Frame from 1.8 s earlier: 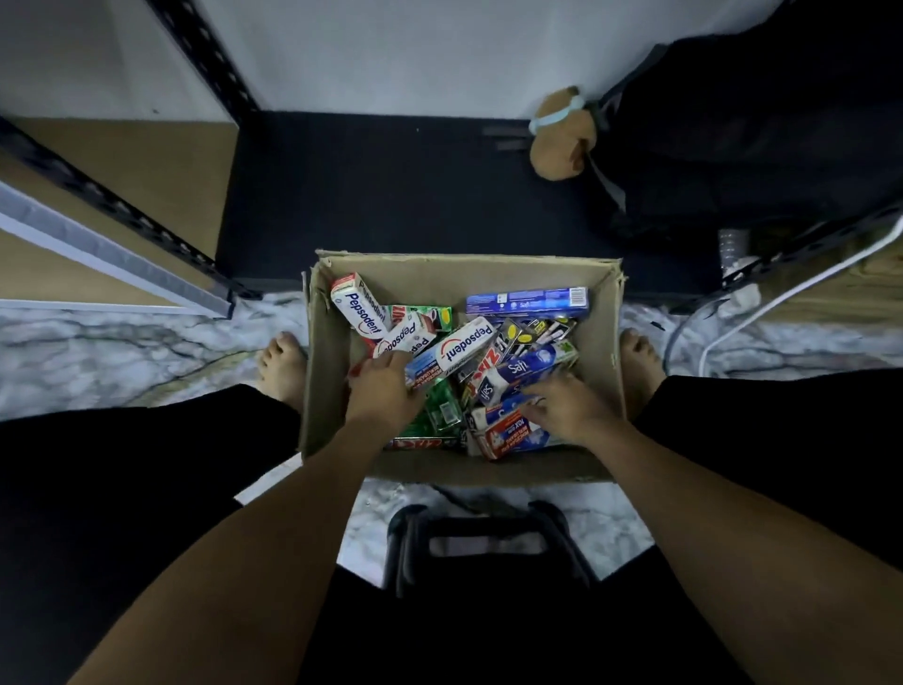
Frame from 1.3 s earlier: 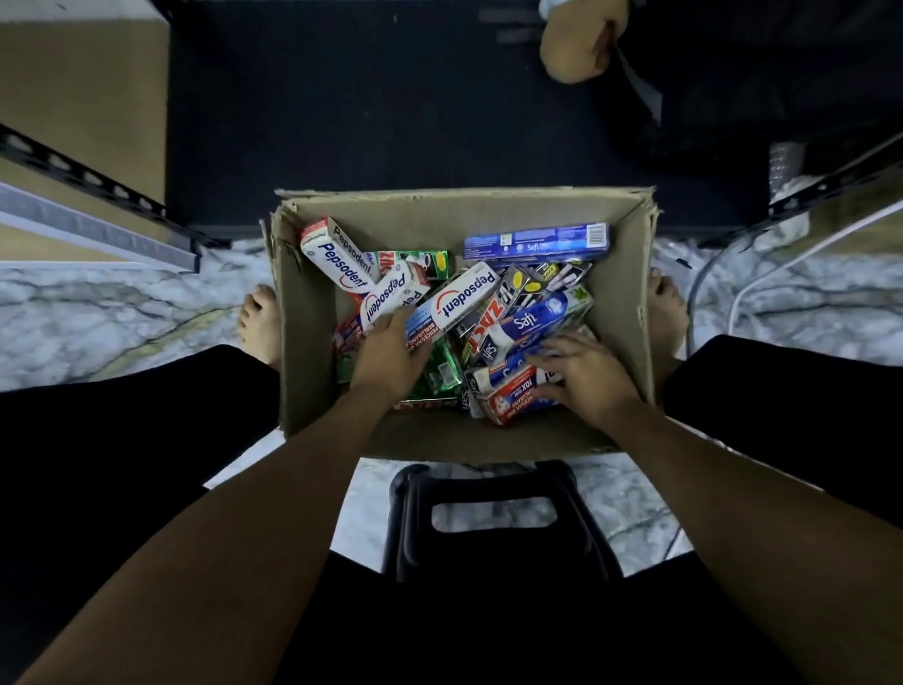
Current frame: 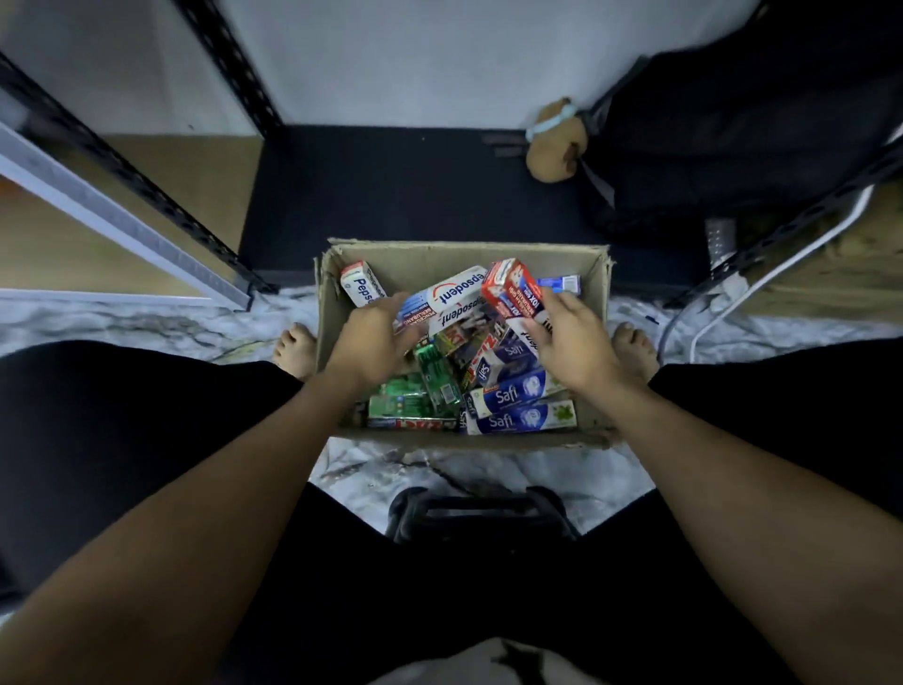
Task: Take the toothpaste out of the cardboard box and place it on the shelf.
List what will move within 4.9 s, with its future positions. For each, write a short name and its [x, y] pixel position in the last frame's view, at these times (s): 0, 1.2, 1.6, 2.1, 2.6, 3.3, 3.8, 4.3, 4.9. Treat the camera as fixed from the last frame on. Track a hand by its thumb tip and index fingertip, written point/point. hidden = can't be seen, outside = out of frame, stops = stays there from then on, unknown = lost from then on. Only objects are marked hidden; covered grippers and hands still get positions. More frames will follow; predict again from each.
blue and white Pepsodent box: [439, 301] hidden outside outside outside outside outside outside outside
red and white Pepsodent box: [522, 305] hidden outside outside outside outside outside outside outside

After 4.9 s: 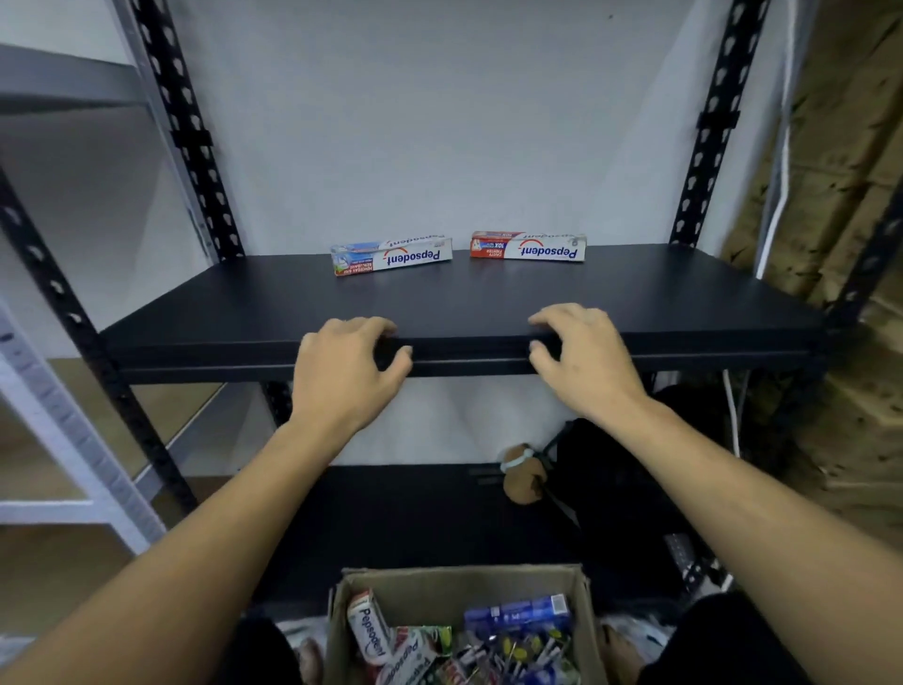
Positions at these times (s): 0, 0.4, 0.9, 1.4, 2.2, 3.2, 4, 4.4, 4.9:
red and white Pepsodent box: [408, 661] [408, 661] [408, 661] [412, 660] [428, 659] outside [422, 606] [401, 510] [380, 309]
blue Safi toothpaste box: hidden outside outside outside outside outside [514, 604] [531, 494] [551, 302]
left hand: [406, 348]/[394, 330] [440, 525]/[436, 501] [426, 678]/[420, 642] [414, 678]/[407, 647] [442, 671]/[429, 644] outside [420, 637]/[413, 580] [389, 528]/[397, 464] [370, 321]/[387, 261]
right hand: [536, 344]/[531, 323] [503, 552]/[494, 522] outside/[522, 668] outside/[520, 677] outside/[503, 678] outside [529, 607]/[525, 567] [553, 492]/[543, 437] [558, 285]/[532, 240]

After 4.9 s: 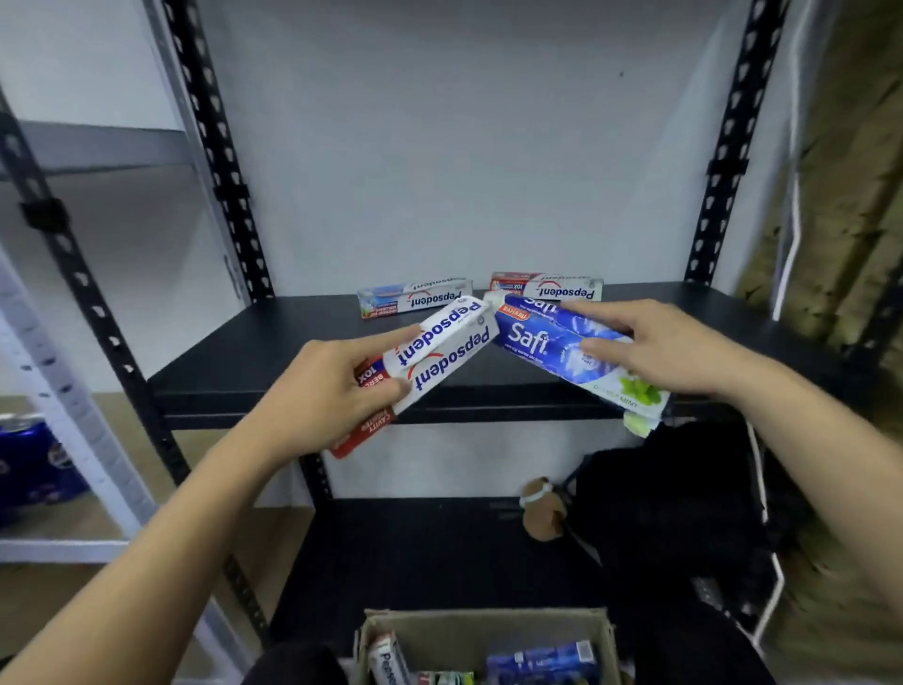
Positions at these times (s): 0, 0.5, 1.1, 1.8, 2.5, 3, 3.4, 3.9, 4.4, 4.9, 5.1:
red and white Pepsodent box: [418, 370] [423, 349] [423, 340] [427, 338] [427, 315] [425, 310] [426, 310] [418, 309] stops
blue Safi toothpaste box: [577, 359] [550, 332] [563, 326] [560, 326] [556, 300] [562, 298] stops
left hand: [408, 380]/[424, 324] [417, 347]/[430, 316] [406, 350]/[395, 322] [402, 350]/[398, 327] [399, 326]/[397, 303] [392, 320]/[391, 298] [395, 321]/[390, 296] [448, 373]/[439, 336] [478, 595]/[473, 565] outside outside
right hand: [583, 342]/[557, 299] [565, 335]/[559, 299] [596, 363]/[604, 305] [601, 343]/[608, 314] [611, 305]/[614, 290] [617, 299]/[618, 281] [605, 308]/[616, 281] [582, 355]/[582, 330] [554, 586]/[547, 561] outside outside

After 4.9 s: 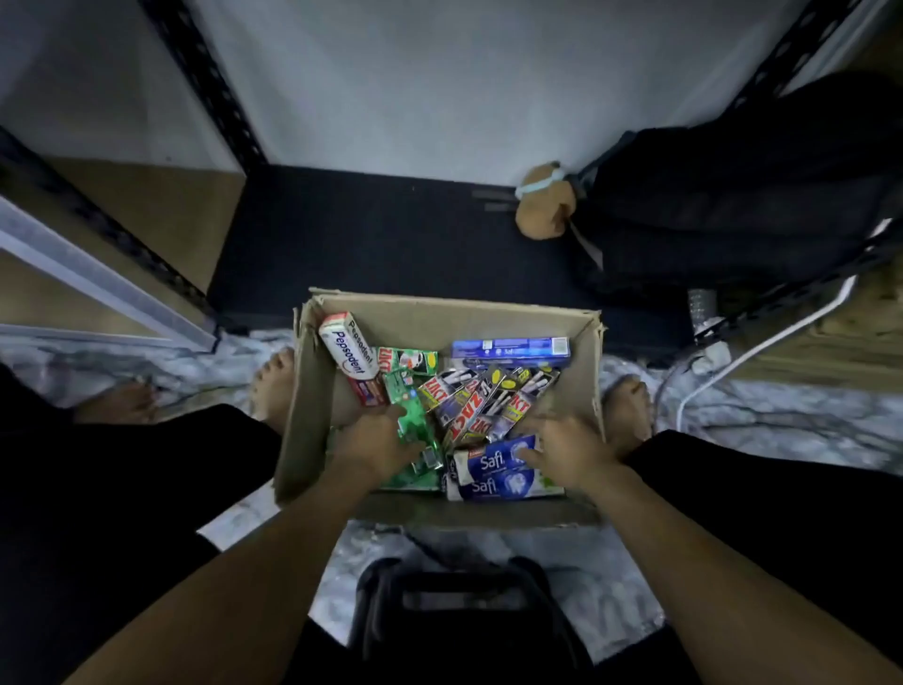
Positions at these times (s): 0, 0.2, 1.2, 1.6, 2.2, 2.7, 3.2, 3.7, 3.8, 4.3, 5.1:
green Zact toothpaste box: [412, 417] [410, 410] [404, 408] [399, 411] [395, 290] hidden outside outside outside outside outside
blue Safi toothpaste box: [501, 458] [500, 455] [491, 457] [490, 451] [538, 327] hidden outside outside outside outside outside
left hand: [426, 445]/[403, 413] [435, 448]/[406, 403] [412, 445]/[390, 398] [402, 433]/[392, 406] [377, 336]/[377, 268] unknown
right hand: [515, 450]/[517, 430] [518, 466]/[521, 434] [510, 470]/[517, 445] [517, 461]/[514, 436] [584, 350]/[573, 311] unknown

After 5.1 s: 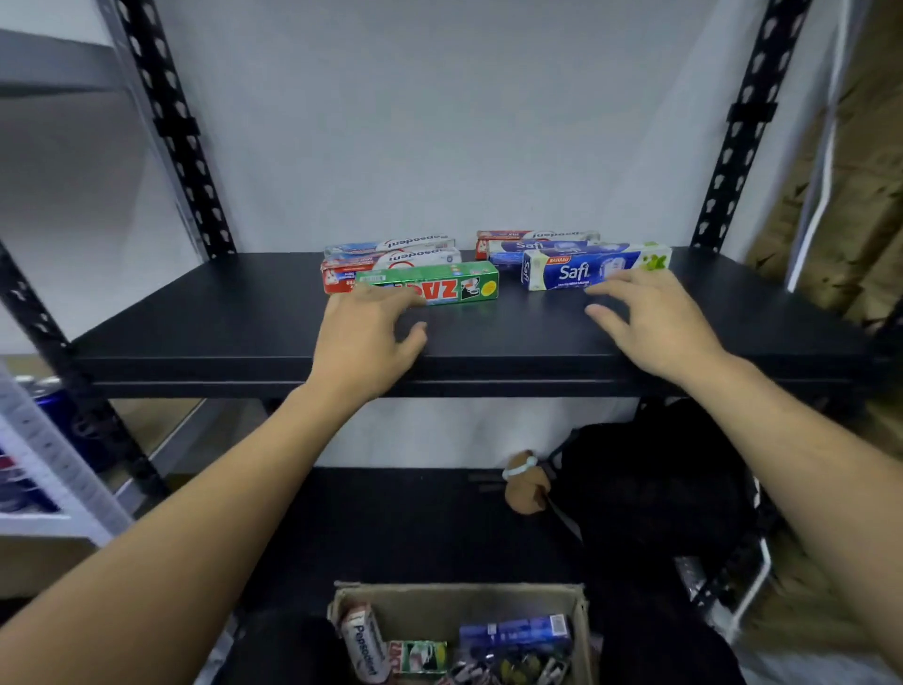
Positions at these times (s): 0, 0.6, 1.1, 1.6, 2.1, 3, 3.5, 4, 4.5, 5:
green Zact toothpaste box: outside outside outside outside outside outside outside outside [284, 524] [136, 336]
blue Safi toothpaste box: outside outside outside outside outside outside outside outside [475, 524] [322, 330]
left hand: [421, 326]/[420, 307] [438, 521]/[432, 494] outside outside outside outside outside [394, 684]/[398, 657] [267, 528]/[278, 488] [103, 333]/[116, 308]
right hand: [590, 310]/[591, 295] [520, 514]/[519, 499] outside outside outside outside outside outside/[531, 673] [515, 513]/[496, 469] [356, 314]/[351, 282]

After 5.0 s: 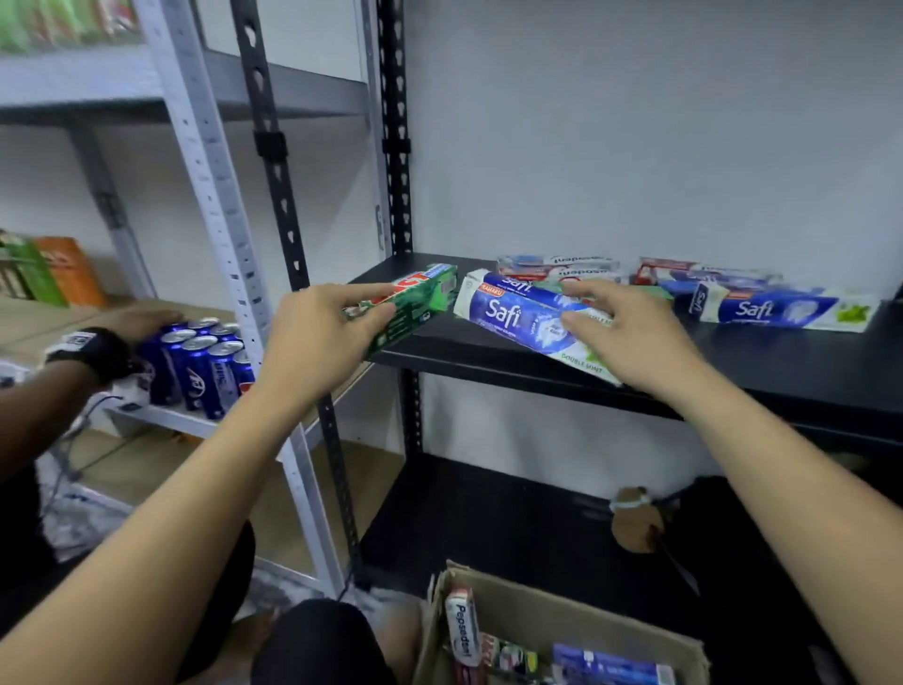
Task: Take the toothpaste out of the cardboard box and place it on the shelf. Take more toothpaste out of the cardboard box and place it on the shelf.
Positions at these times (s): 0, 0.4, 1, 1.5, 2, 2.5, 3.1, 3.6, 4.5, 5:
green Zact toothpaste box: [405, 306] [397, 288] [396, 273] [402, 261] [402, 267] [402, 267] hidden hidden hidden hidden
blue Safi toothpaste box: [539, 325] [474, 293] [443, 274] [443, 258] [449, 259] [466, 279] hidden hidden hidden hidden
left hand: [390, 300]/[394, 284] [394, 288]/[382, 272] [388, 278]/[377, 267] [395, 268]/[386, 254] [412, 290]/[379, 259] [465, 433]/[457, 408] outside outside outside outside
right hand: [565, 316]/[560, 288] [484, 320]/[490, 286] [442, 309]/[448, 266] [449, 290]/[448, 251] [466, 306]/[459, 281] [527, 437]/[521, 416] outside outside outside outside

